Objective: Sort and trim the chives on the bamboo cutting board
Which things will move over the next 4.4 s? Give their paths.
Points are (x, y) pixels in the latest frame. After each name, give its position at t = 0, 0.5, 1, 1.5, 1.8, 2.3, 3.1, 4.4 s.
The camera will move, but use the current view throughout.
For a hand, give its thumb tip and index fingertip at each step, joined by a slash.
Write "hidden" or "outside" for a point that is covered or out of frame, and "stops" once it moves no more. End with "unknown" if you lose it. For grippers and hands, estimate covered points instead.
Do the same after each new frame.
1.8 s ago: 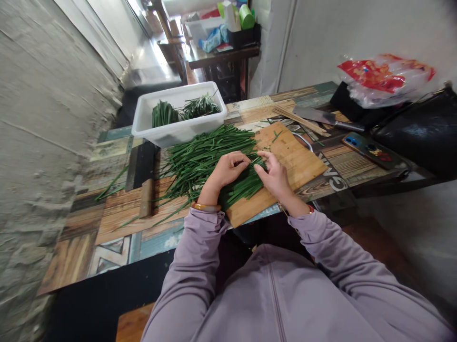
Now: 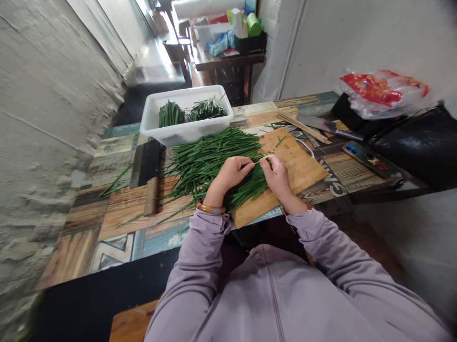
left hand: (254, 165)/(253, 173) (245, 158)/(249, 160) (246, 161)/(247, 163) (241, 159)/(244, 158) (248, 160)/(250, 161) (252, 161)/(255, 161) (252, 161)/(255, 163) (256, 163)/(258, 168)

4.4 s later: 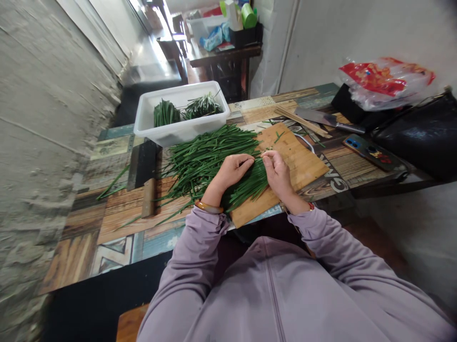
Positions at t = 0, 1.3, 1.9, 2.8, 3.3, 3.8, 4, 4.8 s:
left hand: (254, 161)/(256, 166) (255, 164)/(257, 169) (253, 167)/(254, 173) (239, 159)/(241, 163) (244, 159)/(248, 162) (246, 161)/(251, 162) stops
right hand: (265, 156)/(262, 158) (260, 159)/(259, 156) (258, 162)/(258, 165) (255, 163)/(254, 166) (257, 161)/(255, 165) stops

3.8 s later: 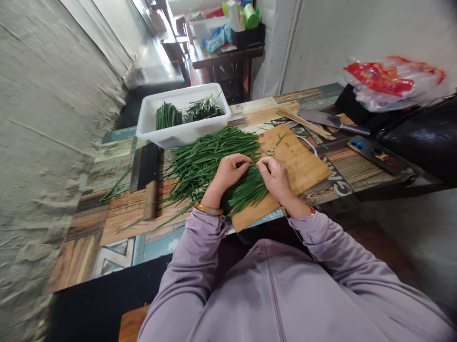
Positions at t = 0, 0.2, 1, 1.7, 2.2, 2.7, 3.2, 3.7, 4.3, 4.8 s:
left hand: (247, 164)/(252, 164) (248, 165)/(252, 165) (248, 164)/(253, 166) (249, 165)/(255, 167) (252, 164)/(251, 173) (252, 163)/(245, 174) (246, 161)/(246, 169) (240, 155)/(243, 158) (246, 161)/(249, 166) (245, 163)/(247, 162)
right hand: (259, 164)/(258, 166) (259, 163)/(258, 166) (260, 163)/(258, 165) (260, 163)/(260, 156) (268, 158)/(262, 160) unknown

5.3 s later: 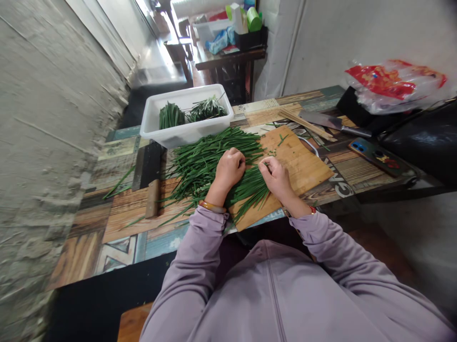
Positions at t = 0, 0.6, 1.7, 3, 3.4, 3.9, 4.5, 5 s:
left hand: (241, 162)/(244, 164) (243, 159)/(247, 160) (239, 162)/(251, 158) (249, 163)/(255, 163) (247, 163)/(255, 163) (248, 165)/(256, 165) (240, 155)/(246, 155) (242, 159)/(245, 158)

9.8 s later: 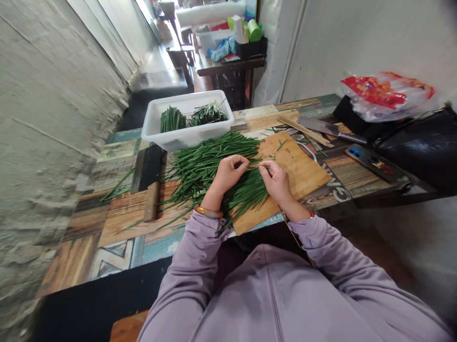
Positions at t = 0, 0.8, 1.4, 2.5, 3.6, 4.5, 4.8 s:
bunch of chives on a bamboo skewer: (248, 189) (249, 190) (249, 190) (249, 190) (249, 186) (222, 183) (225, 192)
left hand: (247, 164)/(249, 167) (250, 167)/(254, 169) (250, 167)/(253, 169) (250, 167)/(255, 169) (258, 168)/(251, 174) unknown
right hand: (260, 167)/(259, 168) (260, 167)/(259, 167) (260, 167)/(259, 167) (260, 167)/(260, 165) (278, 157)/(261, 158) (248, 153)/(246, 160) (251, 156)/(248, 163)

